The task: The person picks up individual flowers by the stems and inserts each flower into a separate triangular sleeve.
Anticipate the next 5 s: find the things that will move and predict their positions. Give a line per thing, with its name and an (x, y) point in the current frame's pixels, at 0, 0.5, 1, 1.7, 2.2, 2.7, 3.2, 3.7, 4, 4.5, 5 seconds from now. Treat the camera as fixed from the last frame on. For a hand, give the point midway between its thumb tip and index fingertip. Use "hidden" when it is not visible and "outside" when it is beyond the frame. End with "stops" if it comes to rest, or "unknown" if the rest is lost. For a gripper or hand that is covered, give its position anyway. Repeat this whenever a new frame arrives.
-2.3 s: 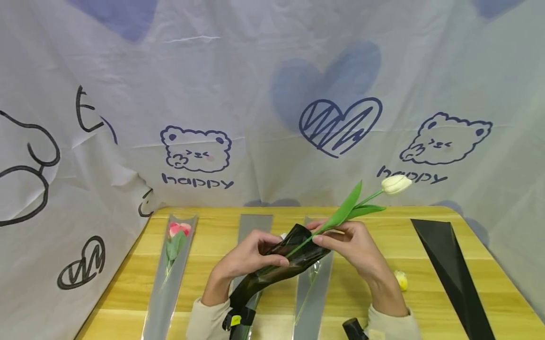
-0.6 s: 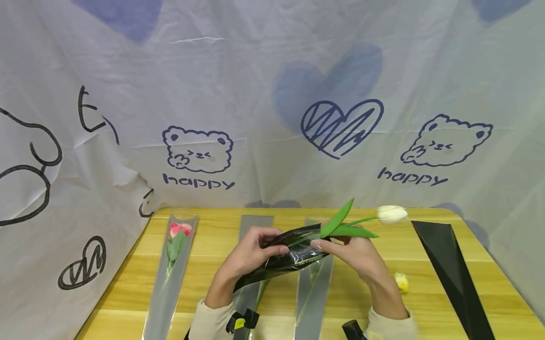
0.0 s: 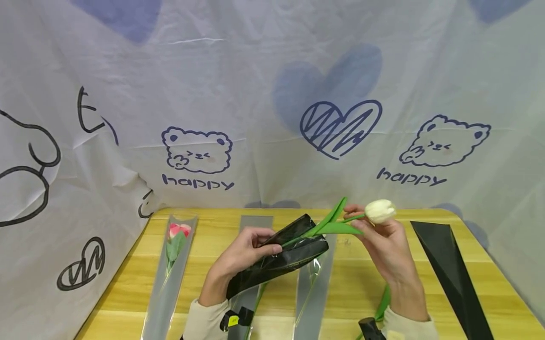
cream white tulip: (322, 229) (301, 244) (304, 240) (300, 247) (288, 230) (306, 230) (307, 229) (298, 222) (296, 225) (282, 234) (215, 246)
black triangular flower sleeve: (272, 263) (274, 265) (276, 260) (273, 265) (271, 253) (292, 256) (298, 253) (294, 246) (293, 248) (280, 252) (211, 273)
left hand: (280, 245) (289, 245) (282, 248) (288, 249) (279, 235) (282, 239) (281, 235) (284, 219) (282, 220) (264, 216) (207, 230)
right hand: (345, 214) (316, 225) (323, 222) (320, 229) (334, 211) (324, 215) (329, 210) (314, 214) (312, 217) (313, 215) (346, 214)

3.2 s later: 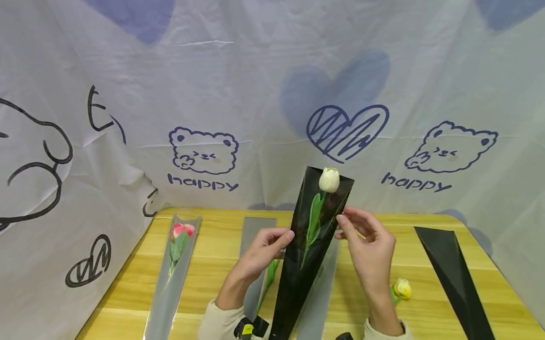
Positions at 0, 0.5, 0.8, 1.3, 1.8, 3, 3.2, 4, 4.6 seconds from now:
cream white tulip: (313, 231) (303, 224) (301, 228) (286, 236) (219, 246) (211, 251) stops
black triangular flower sleeve: (303, 256) (299, 247) (298, 250) (284, 254) (217, 273) (210, 267) stops
pale blue tulip: (271, 274) (271, 274) (271, 274) (271, 274) (271, 274) (271, 274) (270, 276) (278, 266) (333, 222)
grey translucent flower sleeve: (252, 231) (252, 231) (252, 231) (252, 231) (252, 231) (254, 280) (253, 278) (248, 270) (253, 275)
left hand: (285, 237) (289, 221) (287, 222) (269, 218) (211, 230) (255, 236) (255, 238) (249, 234) (260, 228)
right hand: (334, 213) (319, 217) (317, 220) (318, 218) (350, 217) (273, 283) (265, 286) (282, 277) (326, 235)

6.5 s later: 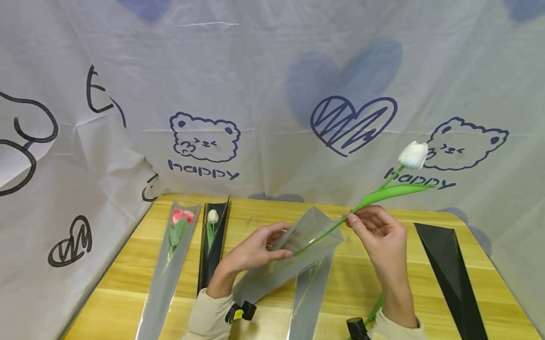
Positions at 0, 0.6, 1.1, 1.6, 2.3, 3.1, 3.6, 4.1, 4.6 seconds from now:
pale blue tulip: (362, 204) (337, 228) (335, 230) (325, 228) (311, 244) (307, 246) (300, 240) (297, 228) (307, 234)
grey translucent flower sleeve: (278, 267) (288, 275) (292, 278) (290, 266) (301, 272) (301, 268) (298, 264) (296, 255) (320, 255)
left hand: (292, 240) (298, 244) (302, 245) (296, 238) (300, 239) (297, 247) (293, 240) (291, 224) (290, 222)
right hand: (346, 214) (325, 229) (319, 232) (338, 218) (332, 223) (331, 228) (342, 216) (324, 220) (326, 213)

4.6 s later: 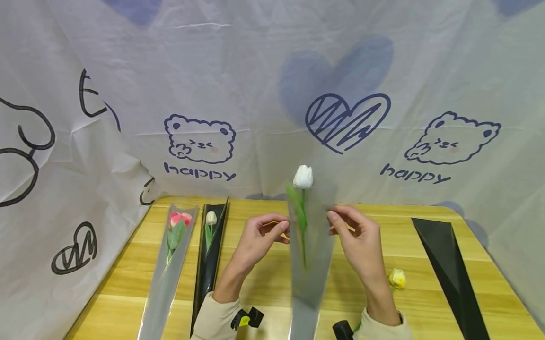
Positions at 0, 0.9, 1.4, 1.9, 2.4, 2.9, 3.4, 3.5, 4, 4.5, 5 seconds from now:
pale blue tulip: (303, 232) (295, 234) (289, 233) (265, 242) stops
grey translucent flower sleeve: (308, 255) (295, 243) (295, 253) (266, 268) (268, 275) stops
black triangular flower sleeve: (450, 273) (450, 273) (450, 273) (450, 273) (450, 273) (460, 279) (464, 283) (465, 284) (441, 276) (367, 258) (335, 269)
left hand: (287, 221) (280, 216) (283, 228) (261, 238) (266, 230) (309, 257) (298, 249) (297, 248) (303, 244) (316, 224) (299, 225)
right hand: (323, 211) (314, 214) (336, 208) (376, 212) (395, 236) (445, 273) (454, 296) (454, 292) (428, 257) (355, 253) (333, 259)

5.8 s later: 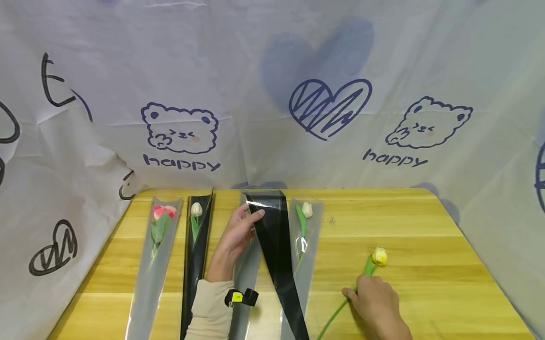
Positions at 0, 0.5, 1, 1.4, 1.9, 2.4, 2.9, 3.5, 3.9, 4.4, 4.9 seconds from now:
black triangular flower sleeve: (279, 260) (273, 257) (269, 257) (269, 257) (263, 263) (265, 267) (267, 266) (267, 266) (266, 270) (272, 248) (273, 252)
yellow tulip: (362, 280) (365, 260) (367, 205) (366, 195) (380, 186) (397, 181) (346, 190) (320, 217) (320, 216) (331, 213) (316, 217)
left hand: (263, 205) (262, 207) (267, 211) (269, 212) (276, 218) (285, 223) (289, 222) (292, 222) (294, 227) (285, 232) (288, 230)
right hand: (345, 290) (361, 263) (359, 209) (355, 198) (365, 190) (374, 187) (330, 197) (307, 216) (308, 219) (318, 215) (322, 210)

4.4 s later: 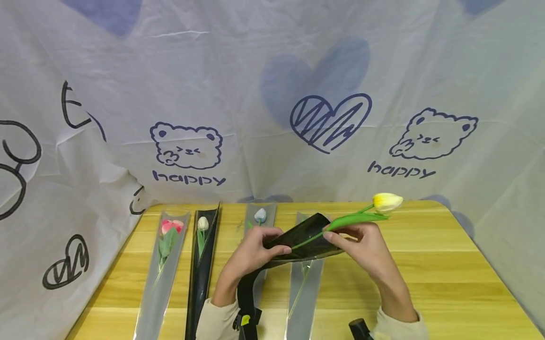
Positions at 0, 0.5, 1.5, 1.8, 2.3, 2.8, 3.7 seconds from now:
black triangular flower sleeve: (272, 261) (274, 265) (279, 267) (278, 265) (286, 255) (302, 253) (349, 259)
yellow tulip: (331, 226) (316, 229) (304, 241) (299, 241) (294, 228) (302, 229) (343, 249)
left hand: (288, 245) (291, 243) (298, 242) (293, 238) (287, 228) (286, 222) (321, 229)
right hand: (320, 228) (325, 223) (322, 224) (332, 221) (316, 224) (320, 215) (353, 226)

